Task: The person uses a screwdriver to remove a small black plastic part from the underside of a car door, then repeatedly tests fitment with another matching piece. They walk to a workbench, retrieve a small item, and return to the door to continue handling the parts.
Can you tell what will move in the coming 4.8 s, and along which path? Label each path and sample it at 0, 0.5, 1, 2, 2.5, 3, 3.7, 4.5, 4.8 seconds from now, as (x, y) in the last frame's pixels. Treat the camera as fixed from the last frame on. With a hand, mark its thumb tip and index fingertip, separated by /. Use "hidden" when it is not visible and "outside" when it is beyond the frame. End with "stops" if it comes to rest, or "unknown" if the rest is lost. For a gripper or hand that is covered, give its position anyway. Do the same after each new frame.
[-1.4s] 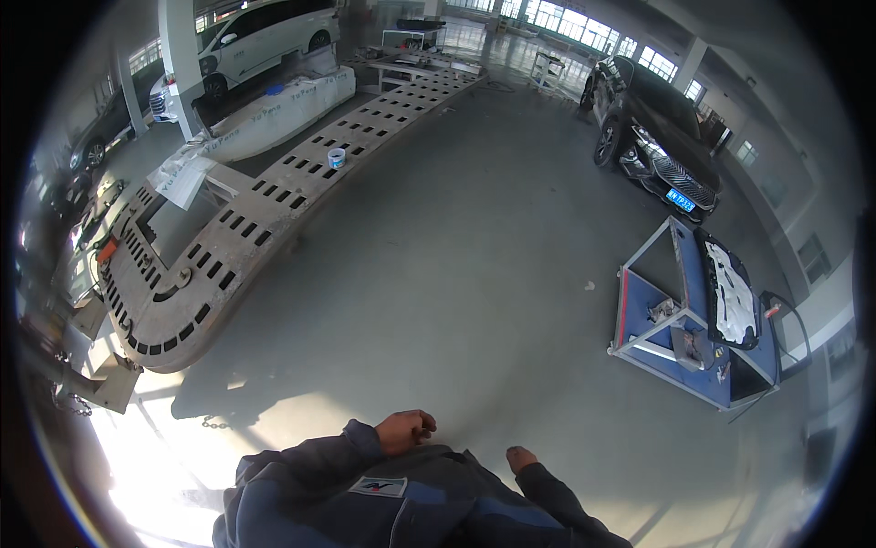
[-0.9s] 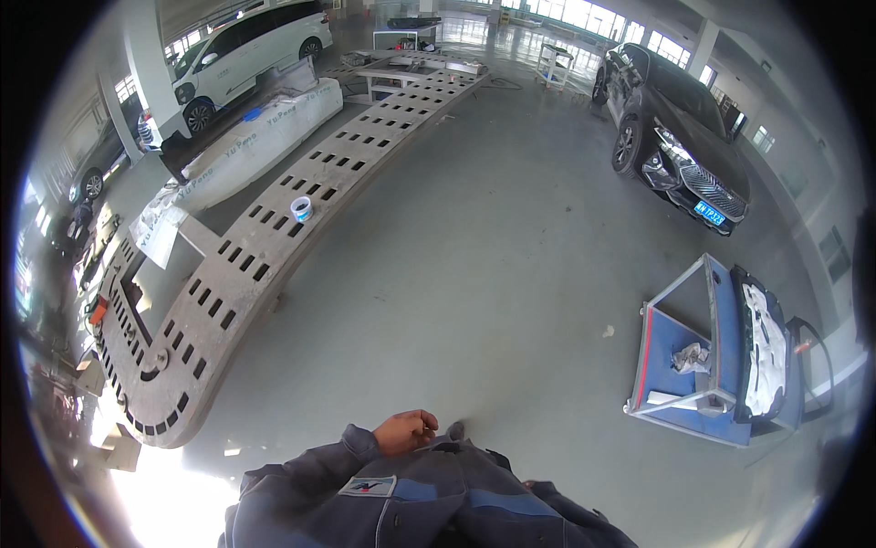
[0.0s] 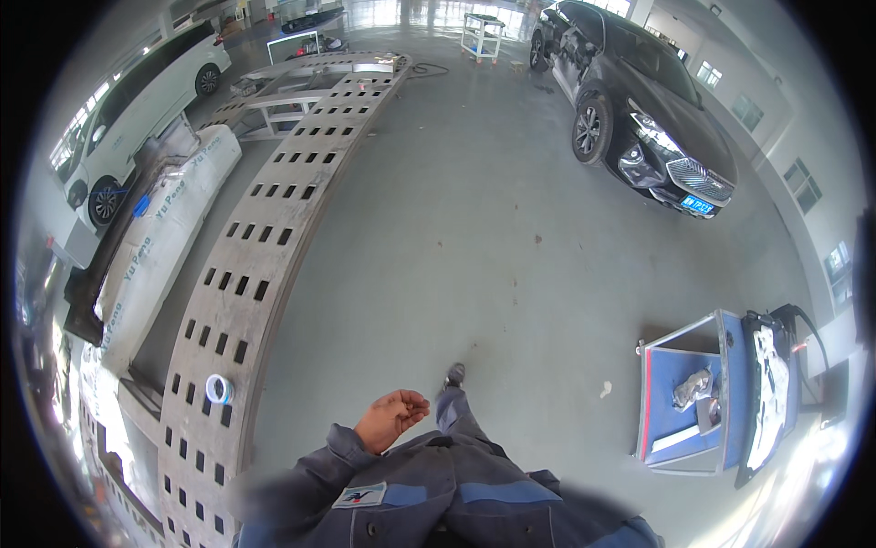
white work glove with orange cuff: hidden (385, 61) (385, 61) (385, 61) (385, 61) (385, 61) (382, 67) (439, 17) (447, 12)
left hand: (406, 409)/(419, 400) (407, 204)/(414, 205) (396, 104)/(402, 108) outside (428, 13)/(432, 15) (393, 66)/(391, 67) (390, 76)/(389, 80) (434, 23)/(437, 23) (443, 18)/(446, 18)
right hand: (525, 474)/(524, 481) (497, 276)/(501, 280) (474, 226)/(477, 230) (449, 104)/(451, 109) (452, 109)/(453, 110) (463, 88)/(466, 88) (463, 69)/(464, 69) (439, 22)/(439, 22) (444, 18)/(445, 18)

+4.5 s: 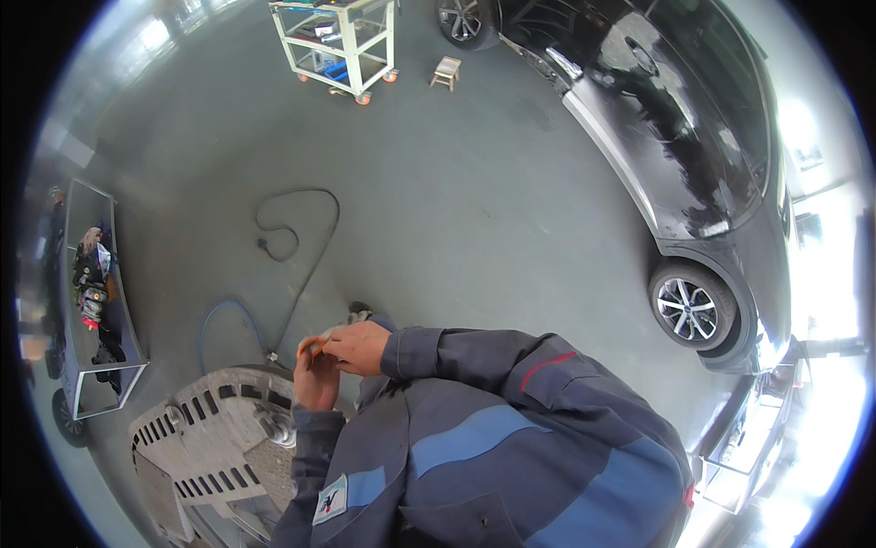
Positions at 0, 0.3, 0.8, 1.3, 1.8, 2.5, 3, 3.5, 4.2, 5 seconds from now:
white work glove with orange cuff: (315, 345) (285, 217) (254, 111) (242, 83) (232, 43) (266, 28) (309, 32) hidden hidden hidden
left hand: (304, 350)/(314, 340) (283, 238)/(297, 227) (256, 140)/(268, 129) (235, 106)/(244, 102) (230, 64)/(238, 61) (249, 26)/(253, 31) (220, 73)/(221, 79) (213, 85)/(217, 92) (184, 105)/(192, 112) (155, 155)/(159, 159)
right hand: (341, 363)/(335, 351) (299, 254)/(299, 243) (267, 137)/(269, 130) outside outside (277, 39)/(279, 41) (320, 42)/(322, 43) (313, 73)/(312, 76) (246, 74)/(252, 74) (152, 98)/(156, 99)

